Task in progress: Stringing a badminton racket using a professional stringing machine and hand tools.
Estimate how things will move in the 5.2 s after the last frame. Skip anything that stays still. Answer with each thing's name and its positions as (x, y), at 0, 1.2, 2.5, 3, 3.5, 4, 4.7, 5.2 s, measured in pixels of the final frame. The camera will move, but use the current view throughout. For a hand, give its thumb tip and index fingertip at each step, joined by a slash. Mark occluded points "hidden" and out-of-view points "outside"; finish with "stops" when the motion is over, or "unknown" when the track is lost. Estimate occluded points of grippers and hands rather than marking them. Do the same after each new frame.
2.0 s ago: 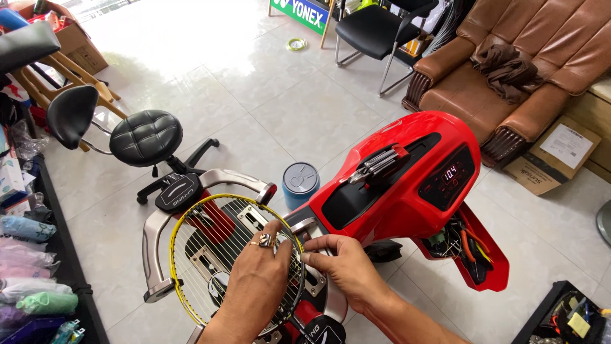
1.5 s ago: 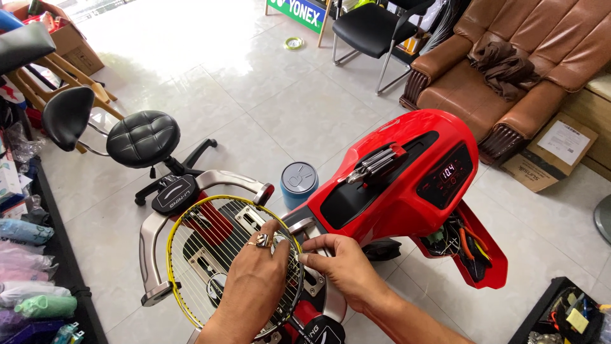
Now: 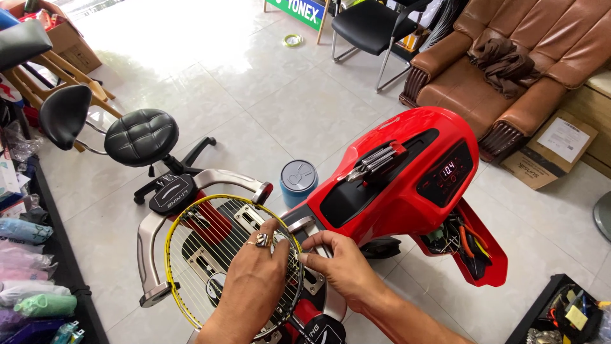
yellow badminton racket with orange grip: (233, 265) (233, 265) (252, 246) (251, 230) (249, 226) (253, 228) (252, 241) (240, 266)
silver racket mounting turntable: (238, 271) (238, 271) (257, 258) (259, 243) (259, 238) (257, 243) (246, 256) (242, 274)
yellow racket string: (300, 252) (322, 228) (318, 247) (346, 215) (367, 153) (273, 343) (283, 334) (310, 277)
left hand: (275, 262)/(282, 243) (239, 303)/(233, 284) outside/(211, 340) outside outside outside outside (264, 268)/(275, 244)
right hand: (300, 259)/(301, 250) (340, 216)/(330, 220) (347, 199)/(345, 207) (360, 170)/(359, 179) (438, 93)/(434, 90) (322, 329)/(301, 310) (292, 318)/(299, 309) (314, 285)/(320, 283)

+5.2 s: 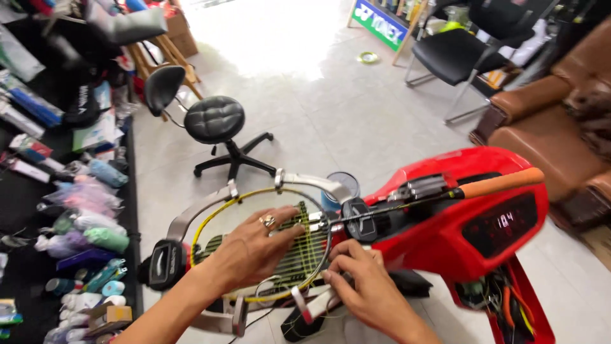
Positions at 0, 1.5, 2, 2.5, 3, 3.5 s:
yellow badminton racket with orange grip: (262, 245) (247, 257) (233, 264) (236, 264) (260, 269) (265, 267)
yellow racket string: (325, 268) (400, 213) (375, 207) (372, 207) (374, 216) (378, 200)
left hand: (283, 245)/(300, 226) (290, 237)/(296, 211) (286, 244)/(289, 216) (288, 242)/(289, 215) (291, 238)/(290, 210) (294, 236)/(292, 210)
right hand: (327, 277)/(333, 277) (456, 206)/(455, 206) (446, 185)/(446, 188) (445, 183)/(451, 186) (459, 184)/(461, 195) (454, 190)/(458, 185)

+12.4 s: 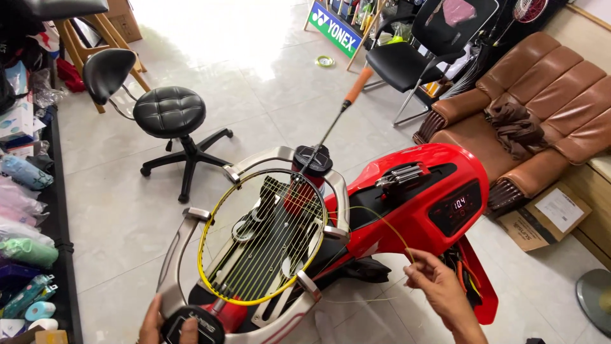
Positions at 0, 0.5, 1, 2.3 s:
yellow badminton racket with orange grip: hidden (265, 235) (257, 234) (280, 230)
silver racket mounting turntable: hidden (261, 245) (259, 243) (286, 244)
yellow racket string: (387, 223) hidden hidden (357, 227)
right hand: (409, 268)/(406, 252) (433, 268)/(434, 243) (500, 295)/(501, 263) (374, 216)/(361, 218)

